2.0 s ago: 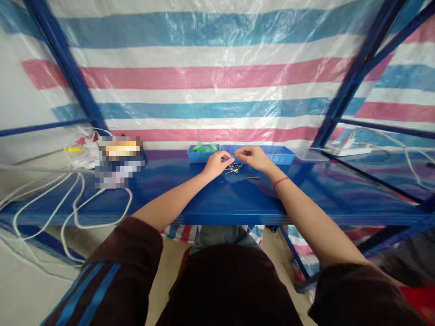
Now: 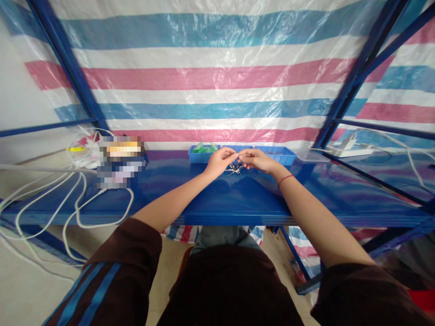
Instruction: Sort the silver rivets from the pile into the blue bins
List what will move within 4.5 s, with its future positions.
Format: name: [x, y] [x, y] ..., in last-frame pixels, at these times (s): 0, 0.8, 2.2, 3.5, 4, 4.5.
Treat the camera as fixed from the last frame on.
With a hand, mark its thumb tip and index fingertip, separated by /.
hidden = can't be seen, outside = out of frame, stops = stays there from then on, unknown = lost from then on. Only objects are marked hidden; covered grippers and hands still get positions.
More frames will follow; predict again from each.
silver rivet: hidden hidden [236, 166] [233, 155] hidden hidden
silver rivet: hidden hidden hidden [252, 188] [251, 193] [239, 163]
left hand: [237, 155]/[235, 155] [237, 158]/[236, 155] [234, 165]/[237, 166] [232, 158]/[232, 156] [252, 194]/[255, 191] [240, 163]/[238, 165]
right hand: [238, 159]/[237, 159] [241, 149]/[245, 151] [240, 168]/[237, 170] [235, 154]/[233, 156] [270, 141]/[273, 144] [239, 160]/[239, 167]

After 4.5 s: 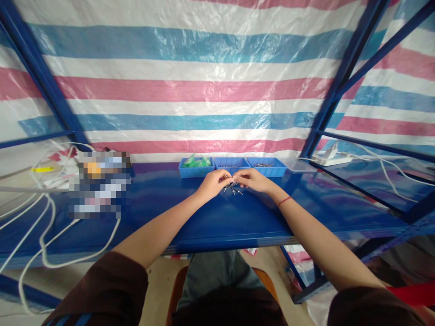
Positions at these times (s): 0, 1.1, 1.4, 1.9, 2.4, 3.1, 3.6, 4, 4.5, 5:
silver rivet: [232, 179] [247, 158] hidden hidden hidden hidden hidden hidden hidden hidden
silver rivet: hidden hidden hidden [233, 176] [233, 169] [245, 160] hidden hidden hidden hidden
silver rivet: hidden hidden hidden hidden hidden hidden hidden [231, 185] [228, 176] [230, 171]
left hand: [234, 179]/[232, 181] [231, 180]/[233, 175] [237, 192]/[240, 193] [234, 175]/[235, 174] [232, 175]/[235, 175] [233, 179]/[231, 168] [231, 187]/[235, 187] [228, 186]/[229, 185] [223, 176]/[224, 179] [228, 173]/[228, 172]
right hand: [232, 178]/[233, 183] [249, 158]/[249, 162] [263, 159]/[267, 153] [234, 180]/[232, 176] [234, 169]/[237, 173] [247, 161]/[247, 164] [241, 177]/[242, 179] [237, 187]/[234, 187] [232, 180]/[231, 176] [231, 174]/[231, 173]

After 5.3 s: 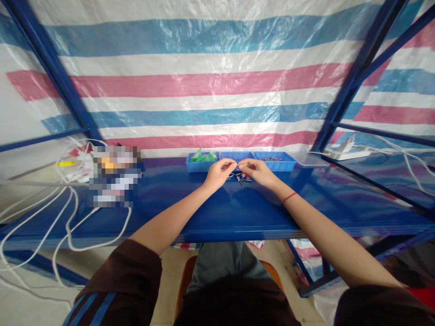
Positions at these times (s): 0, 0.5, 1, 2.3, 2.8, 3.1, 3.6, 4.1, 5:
silver rivet: [237, 165] [244, 161] [261, 153] hidden hidden hidden hidden hidden hidden
silver rivet: hidden hidden [231, 178] [238, 166] [237, 162] hidden hidden hidden hidden
silver rivet: hidden hidden hidden hidden hidden hidden [234, 176] [238, 167] [239, 163]
left hand: [236, 165]/[236, 164] [232, 170]/[234, 168] [227, 177]/[229, 180] [237, 167]/[240, 168] [235, 166]/[233, 162] [231, 174]/[231, 171] [230, 174]/[231, 177] [238, 168]/[236, 165] [235, 164]/[235, 165]
right hand: [237, 167]/[237, 168] [247, 158]/[247, 160] [262, 154]/[259, 155] [238, 165]/[238, 166] [241, 163]/[240, 167] unknown

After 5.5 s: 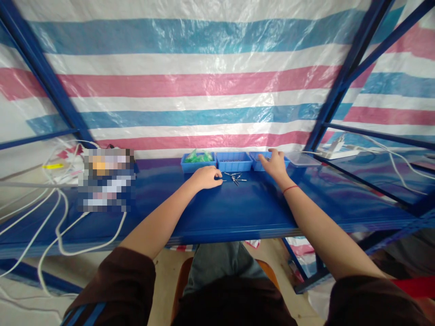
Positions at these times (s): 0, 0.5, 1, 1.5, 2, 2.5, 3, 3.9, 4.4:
silver rivet: [224, 180] [230, 167] [231, 169] [257, 150] hidden hidden hidden hidden hidden
silver rivet: hidden hidden hidden hidden [226, 172] [232, 169] [231, 166] [260, 148] hidden
left hand: [221, 181]/[222, 179] [229, 168]/[229, 173] [231, 172]/[231, 172] [220, 172]/[218, 171] [223, 172]/[222, 174] [232, 173]/[231, 168] [230, 167]/[231, 167] [233, 179]/[238, 175] [233, 182]/[236, 183]
right hand: [260, 155]/[267, 149] [231, 169]/[229, 169] [232, 169]/[232, 169] [258, 150]/[258, 154] [232, 172]/[231, 170] [230, 172]/[230, 175] [228, 171]/[228, 173] [262, 149]/[260, 152] [246, 162]/[244, 160]

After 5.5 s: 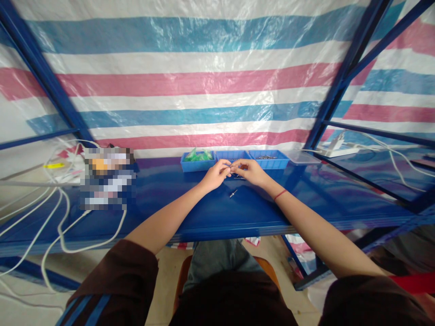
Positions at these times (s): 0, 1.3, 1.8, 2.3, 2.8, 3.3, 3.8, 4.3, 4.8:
silver rivet: [232, 194] [245, 184] [234, 172] [234, 168] [234, 165] [241, 157] hidden hidden hidden
left hand: [230, 169]/[231, 166] [245, 189]/[247, 189] [232, 174]/[236, 170] [232, 168]/[233, 168] [231, 167]/[232, 166] [229, 170]/[231, 167] [227, 175]/[232, 174] [227, 172]/[230, 167] [230, 171]/[234, 169]
right hand: [231, 169]/[231, 171] [242, 161]/[243, 168] [235, 178]/[234, 181] [233, 173]/[232, 175] [234, 168]/[236, 170] [243, 156]/[242, 160] [249, 170]/[246, 171] [237, 172]/[234, 169] [234, 168]/[234, 170]

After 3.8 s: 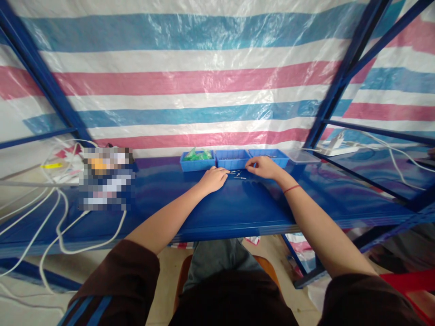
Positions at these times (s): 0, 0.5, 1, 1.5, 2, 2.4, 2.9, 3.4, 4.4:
silver rivet: hidden [231, 168] [232, 167] [232, 166] [234, 157] hidden hidden hidden hidden
left hand: [227, 175]/[231, 173] [226, 171]/[229, 167] [229, 170]/[233, 168] [231, 168]/[232, 168] [234, 175]/[235, 160] [237, 182]/[240, 181] [233, 178]/[235, 171] [234, 171]/[234, 171] [233, 171]/[233, 172]
right hand: [248, 169]/[246, 170] [236, 171]/[234, 168] [233, 168]/[233, 170] [234, 166]/[232, 166] [237, 162]/[236, 166] [248, 157]/[249, 165] [238, 174]/[238, 176] [235, 174]/[235, 174] [236, 167]/[238, 168]

